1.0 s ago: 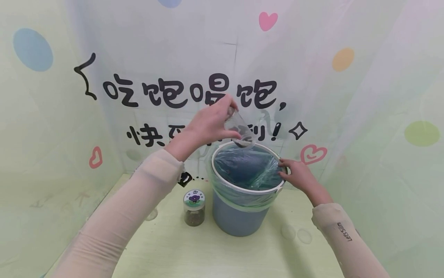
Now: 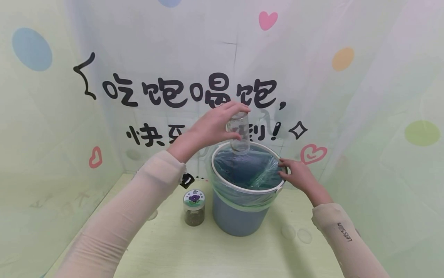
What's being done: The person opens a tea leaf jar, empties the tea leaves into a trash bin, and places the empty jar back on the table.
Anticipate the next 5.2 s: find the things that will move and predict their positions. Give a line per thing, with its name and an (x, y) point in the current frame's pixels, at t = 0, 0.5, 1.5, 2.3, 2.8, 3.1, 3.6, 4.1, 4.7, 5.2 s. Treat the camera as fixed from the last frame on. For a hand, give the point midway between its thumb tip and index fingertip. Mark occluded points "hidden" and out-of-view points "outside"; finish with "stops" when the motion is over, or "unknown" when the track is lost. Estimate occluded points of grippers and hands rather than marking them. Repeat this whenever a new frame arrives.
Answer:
clear plastic jar without lid: (239, 133) (238, 134) (237, 135) (236, 137) (235, 139) (231, 143) (237, 141) (230, 143) (229, 131) (222, 116)
left hand: (239, 125) (239, 125) (236, 126) (234, 126) (233, 130) (231, 134) (231, 131) (224, 136) (213, 128) (209, 120)

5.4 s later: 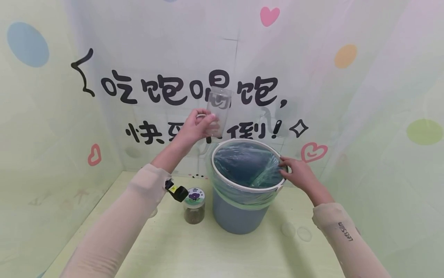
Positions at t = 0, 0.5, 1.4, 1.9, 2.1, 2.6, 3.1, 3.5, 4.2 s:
clear plastic jar without lid: (217, 113) (200, 111) (169, 117) (159, 125) (155, 130) (144, 141) (133, 154) (126, 164) (122, 183)
left hand: (207, 114) (194, 113) (164, 118) (152, 123) (149, 129) (137, 140) (126, 152) (120, 163) (116, 184)

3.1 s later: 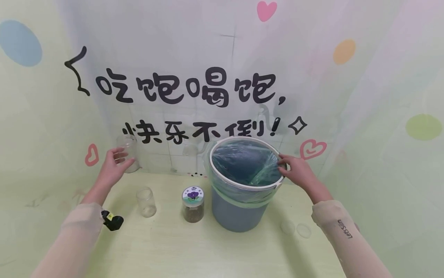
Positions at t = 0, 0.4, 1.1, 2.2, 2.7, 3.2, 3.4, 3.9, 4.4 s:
clear plastic jar without lid: (128, 154) (122, 165) (119, 183) (127, 205) stops
left hand: (123, 152) (116, 163) (113, 184) (121, 205) (122, 206) (119, 197) (119, 193) (126, 182) (139, 181)

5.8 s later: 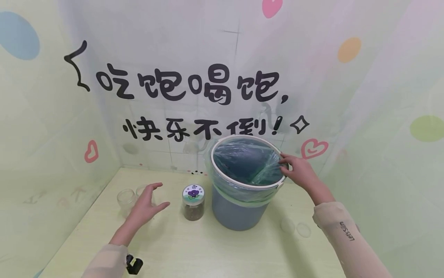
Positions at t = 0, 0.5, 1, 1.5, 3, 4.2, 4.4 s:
clear jar of tea leaves: (194, 206) (194, 206) (194, 206) (194, 206) (192, 207) (187, 164) (193, 158)
jar lid with purple cartoon label: (194, 193) (194, 193) (194, 193) (194, 193) (192, 193) (194, 146) (201, 142)
left hand: (159, 192) (163, 195) (169, 199) (176, 203) (183, 203) (180, 160) (185, 154)
right hand: (274, 165) (274, 165) (274, 165) (274, 165) (274, 165) (271, 156) (269, 153)

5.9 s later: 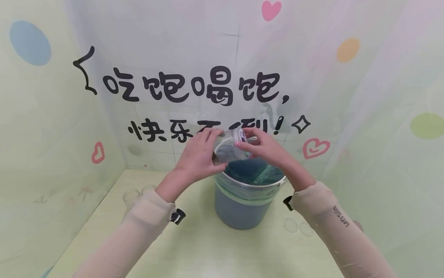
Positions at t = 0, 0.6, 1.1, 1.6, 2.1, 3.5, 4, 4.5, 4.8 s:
clear jar of tea leaves: (228, 148) (225, 150) (224, 151) (224, 152) (223, 153) stops
jar lid with purple cartoon label: (243, 143) (242, 146) (241, 147) (241, 148) (240, 149) (239, 151) stops
right hand: (232, 139) (232, 142) (231, 143) (229, 147) (229, 148) (229, 145) (228, 147) stops

